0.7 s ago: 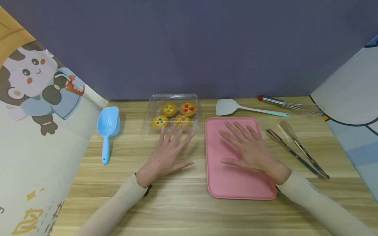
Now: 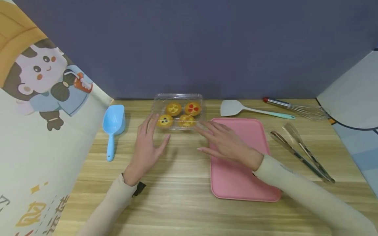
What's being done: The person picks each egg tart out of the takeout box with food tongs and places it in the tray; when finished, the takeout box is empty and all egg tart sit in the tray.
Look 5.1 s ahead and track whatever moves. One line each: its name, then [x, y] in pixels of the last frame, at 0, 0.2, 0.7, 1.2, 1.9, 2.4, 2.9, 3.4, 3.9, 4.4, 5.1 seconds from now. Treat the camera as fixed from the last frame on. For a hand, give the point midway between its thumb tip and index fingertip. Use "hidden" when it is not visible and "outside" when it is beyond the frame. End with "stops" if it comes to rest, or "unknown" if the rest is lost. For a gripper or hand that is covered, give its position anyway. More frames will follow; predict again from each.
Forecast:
clear plastic takeout box: [178, 113] [178, 113] [178, 112] [178, 113] [177, 123] [176, 123] [176, 124] [177, 124] [177, 124] [176, 123] [174, 126]
egg tart with yellow fruit pieces: [174, 109] [174, 109] [174, 109] [174, 109] [172, 118] [172, 119] [172, 120] [172, 119] [173, 119] [173, 120] [171, 125]
egg tart with blueberries: [165, 121] [165, 121] [165, 121] [165, 121] [163, 132] [163, 133] [163, 133] [163, 133] [164, 134] [164, 134] [161, 140]
egg tart with orange fruit pieces: [187, 121] [187, 121] [187, 121] [187, 121] [186, 131] [186, 131] [187, 131] [187, 130] [187, 132] [187, 134] [185, 139]
egg tart with strawberries: [193, 109] [193, 109] [193, 109] [193, 109] [192, 117] [192, 119] [192, 119] [192, 118] [193, 119] [191, 118] [192, 124]
left hand: [165, 126] [151, 122] [149, 125] [150, 126] [149, 137] [149, 138] [149, 139] [149, 140] [149, 139] [152, 129] [150, 134]
right hand: [198, 138] [188, 134] [177, 129] [179, 131] [178, 142] [176, 141] [177, 140] [176, 139] [178, 134] [191, 122] [201, 107]

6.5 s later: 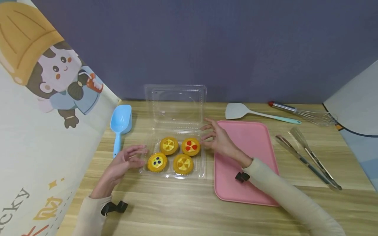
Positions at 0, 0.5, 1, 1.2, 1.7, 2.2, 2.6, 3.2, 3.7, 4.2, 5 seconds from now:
metal food tongs: [310, 159] [310, 159] [310, 159] [310, 159] [310, 159] [310, 159] [310, 159] [311, 133] [306, 128] [295, 114] [243, 115]
right hand: [204, 131] [205, 131] [207, 126] [207, 126] [222, 125] [268, 126] [302, 135] [314, 147] [314, 146] [301, 140] [244, 135]

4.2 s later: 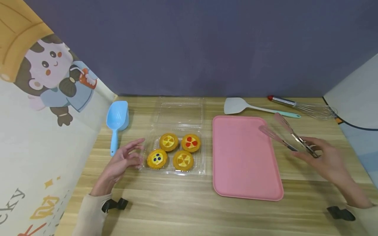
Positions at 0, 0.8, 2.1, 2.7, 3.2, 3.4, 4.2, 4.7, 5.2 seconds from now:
metal food tongs: [292, 138] [233, 133] [192, 140] [187, 141] [188, 142] [187, 142] [189, 139] [195, 139] [222, 123]
egg tart with yellow fruit pieces: [169, 142] [169, 142] [169, 142] [169, 142] [170, 142] [170, 142] [170, 142] [174, 139] [196, 125]
right hand: [301, 146] [242, 140] [200, 144] [194, 143] [196, 143] [195, 143] [195, 140] [203, 140] [228, 129]

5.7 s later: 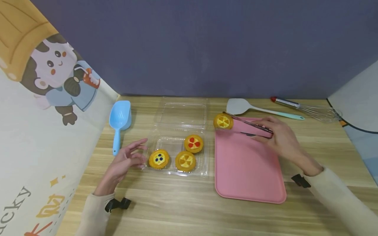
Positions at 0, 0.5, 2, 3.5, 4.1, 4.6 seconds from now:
metal food tongs: [247, 128] [251, 128] [248, 129] [189, 145] [187, 145] [189, 139]
egg tart with yellow fruit pieces: [223, 121] [229, 124] [233, 117] stops
egg tart with blueberries: [159, 159] [159, 159] [159, 159] [159, 159] [166, 155] [170, 145]
right hand: [255, 132] [259, 133] [258, 134] [196, 144] [195, 143] [198, 137]

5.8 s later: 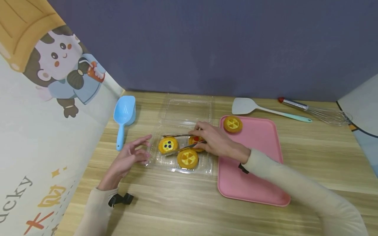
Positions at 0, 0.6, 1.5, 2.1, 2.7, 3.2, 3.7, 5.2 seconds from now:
metal food tongs: [185, 142] [204, 134] [276, 126] [280, 131] [279, 131] [280, 130] [282, 131] [208, 140]
egg tart with blueberries: [168, 146] [183, 134] [252, 118] [261, 123] [260, 124] [260, 124] [268, 112] [268, 112]
right hand: [192, 141] [212, 136] [283, 130] [292, 136] [291, 136] [291, 136] [291, 136] [219, 138]

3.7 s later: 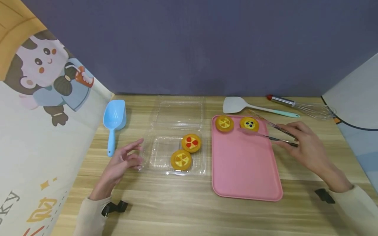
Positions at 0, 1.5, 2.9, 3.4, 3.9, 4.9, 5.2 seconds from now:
metal food tongs: [272, 131] [199, 143] [189, 136] [187, 137] [188, 137] [209, 129] [230, 124]
egg tart with orange fruit pieces: [181, 160] [181, 160] [173, 145] [172, 145] [173, 146] [190, 132] [207, 126]
left hand: [142, 152] [143, 152] [150, 147] stops
right hand: [281, 136] [209, 140] [197, 134] [195, 135] [197, 136] [222, 127] [242, 125]

